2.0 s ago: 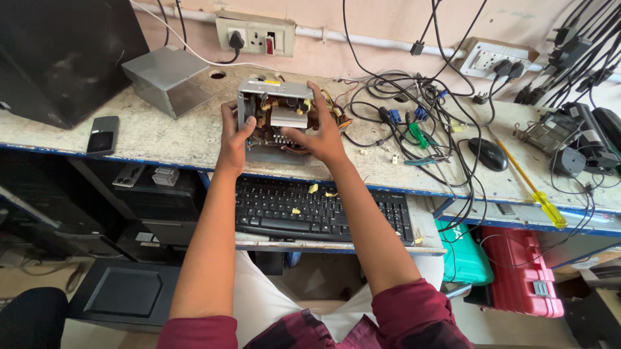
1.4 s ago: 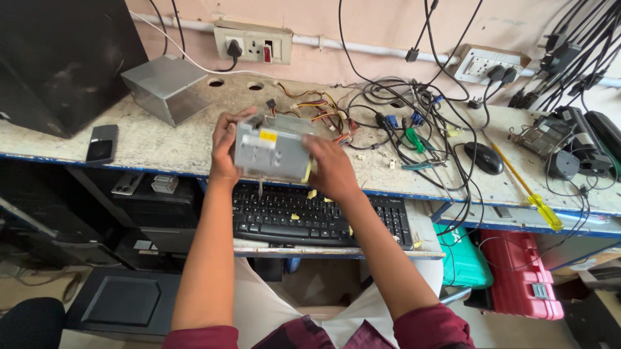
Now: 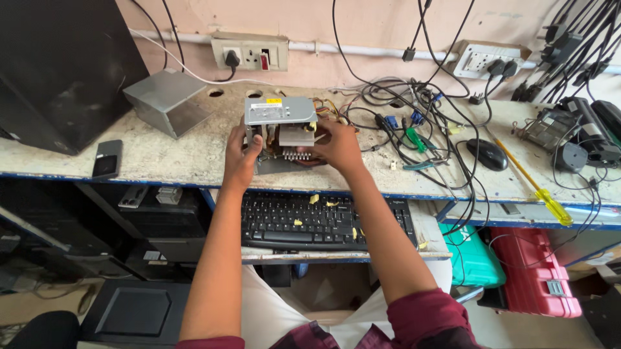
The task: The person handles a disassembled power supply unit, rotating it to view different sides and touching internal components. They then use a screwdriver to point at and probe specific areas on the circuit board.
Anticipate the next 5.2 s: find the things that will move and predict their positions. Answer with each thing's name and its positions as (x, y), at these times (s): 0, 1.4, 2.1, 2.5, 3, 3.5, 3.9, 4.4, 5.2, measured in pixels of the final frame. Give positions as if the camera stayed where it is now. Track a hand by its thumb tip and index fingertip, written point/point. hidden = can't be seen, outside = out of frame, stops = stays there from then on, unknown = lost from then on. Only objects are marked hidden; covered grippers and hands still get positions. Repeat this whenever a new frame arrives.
open power supply unit with circuit board and colored wires: (281, 131) (285, 139) (292, 137) (303, 138) (303, 140) (315, 142) (311, 143) (307, 141) (305, 133)
left hand: (260, 136)/(251, 112) (251, 144)/(235, 121) (275, 147)/(259, 144) (274, 149)/(270, 151) (293, 160)/(279, 131) (280, 160)/(278, 130) (272, 158)/(278, 129) (290, 153)/(283, 125) (274, 138)/(255, 150)
right hand: (301, 152)/(311, 127) (292, 173)/(294, 159) (317, 161)/(330, 127) (338, 151)/(327, 139) (324, 163)/(332, 126) (335, 159)/(341, 131) (338, 149)/(345, 127) (317, 169)/(328, 144) (323, 165)/(330, 160)

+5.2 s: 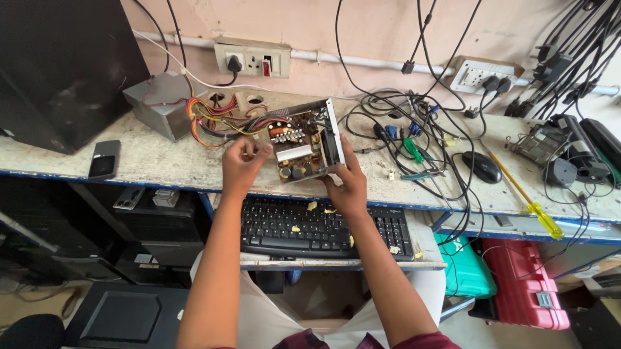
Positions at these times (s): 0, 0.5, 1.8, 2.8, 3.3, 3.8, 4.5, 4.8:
left hand: (271, 146)/(251, 157) (278, 157)/(276, 139) (283, 171)/(276, 142) (277, 166)/(276, 136) (266, 166)/(274, 141) (272, 169)/(278, 147) (284, 178)/(285, 144) (284, 180)/(279, 139)
right hand: (320, 176)/(329, 172) (324, 178)/(328, 175) (328, 162)/(334, 138) (329, 161)/(335, 135) (338, 156)/(338, 136) (340, 150)/(339, 133) (350, 152)/(345, 135) (347, 153)/(345, 135)

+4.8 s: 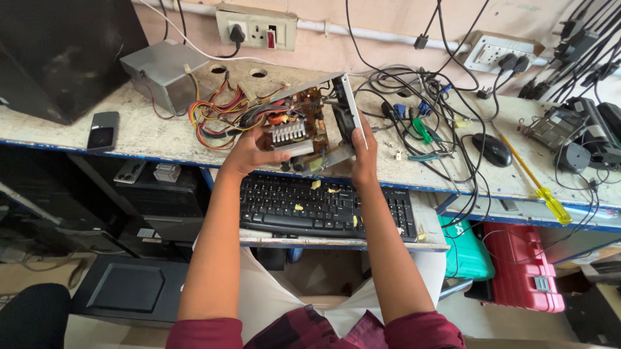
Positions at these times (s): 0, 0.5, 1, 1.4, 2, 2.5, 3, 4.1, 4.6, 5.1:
left hand: (285, 158)/(280, 113) (268, 122)/(278, 115) (262, 125)/(266, 113) (262, 125)/(268, 112) (266, 133)/(266, 118) (260, 128)/(266, 116) (257, 125)/(270, 117) (262, 126)/(272, 119) (272, 133)/(273, 123) (269, 132)/(271, 121)
right hand: (356, 130)/(354, 110) (351, 127)/(346, 111) (341, 141)/(344, 111) (341, 142)/(345, 111) (338, 144)/(343, 112) (339, 142)/(343, 111) (338, 141)/(345, 111) (338, 140)/(343, 111) (346, 142)/(345, 111) (346, 141)/(345, 111)

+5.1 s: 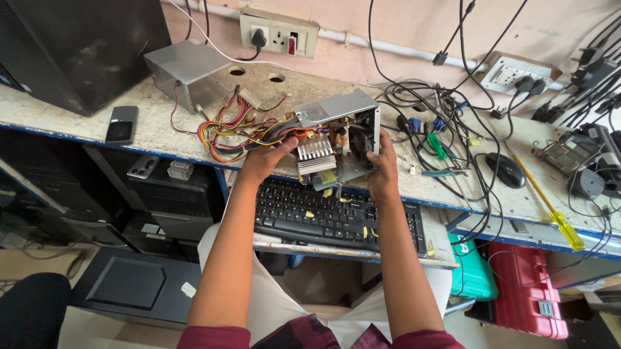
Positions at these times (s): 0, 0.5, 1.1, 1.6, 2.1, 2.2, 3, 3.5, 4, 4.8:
left hand: (293, 142)/(295, 131) (297, 141)/(297, 132) (302, 136)/(302, 127) (311, 148)/(307, 133) (307, 141)/(308, 134) (306, 141)/(304, 131) (305, 156)/(309, 128) (305, 160)/(308, 128) (306, 161)/(309, 126) (307, 165)/(309, 129)
right hand: (372, 157)/(371, 126) (357, 149)/(373, 130) (359, 142)/(374, 134) (363, 143)/(376, 136) (365, 143)/(375, 140) (365, 143)/(373, 141) (363, 145)/(370, 139) (363, 144)/(368, 137) (372, 141)/(366, 138) (369, 149)/(370, 138)

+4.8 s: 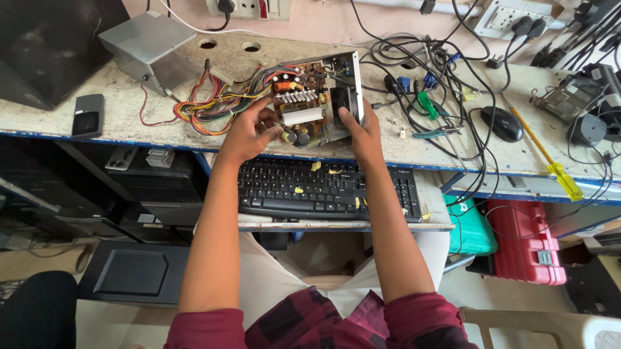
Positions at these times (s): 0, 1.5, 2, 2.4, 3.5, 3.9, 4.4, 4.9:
left hand: (281, 134)/(279, 97) (280, 130)/(272, 97) (284, 134)/(274, 101) (280, 134)/(276, 104) (285, 134)/(273, 104) (287, 133)/(273, 112) (280, 123)/(270, 111) (260, 98)/(262, 118)
right hand: (341, 110)/(343, 99) (336, 123)/(347, 95) (340, 120)/(343, 104) (339, 121)/(340, 107) (342, 117)/(343, 102) (349, 110)/(342, 103) (326, 140)/(342, 101) (323, 122)/(339, 98)

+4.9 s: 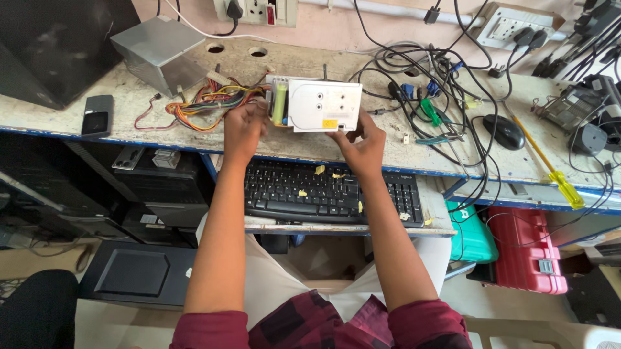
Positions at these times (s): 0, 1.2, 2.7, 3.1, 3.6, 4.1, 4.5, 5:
open power supply unit with circuit board and colored wires: (315, 105) (314, 87) (304, 102) (306, 100) (307, 105) (313, 101) stops
left hand: (263, 103)/(265, 124) (287, 109)/(274, 119) (292, 114)/(270, 76) (294, 111)/(272, 79) (300, 117)/(282, 84) (300, 120)/(277, 106) (312, 122)/(275, 99) (317, 126)/(282, 109)
right hand: (329, 130)/(347, 105) (329, 99)/(347, 82) (321, 103)/(343, 68) (295, 94)/(295, 57) (302, 97)/(310, 49) (334, 149)/(338, 94) stops

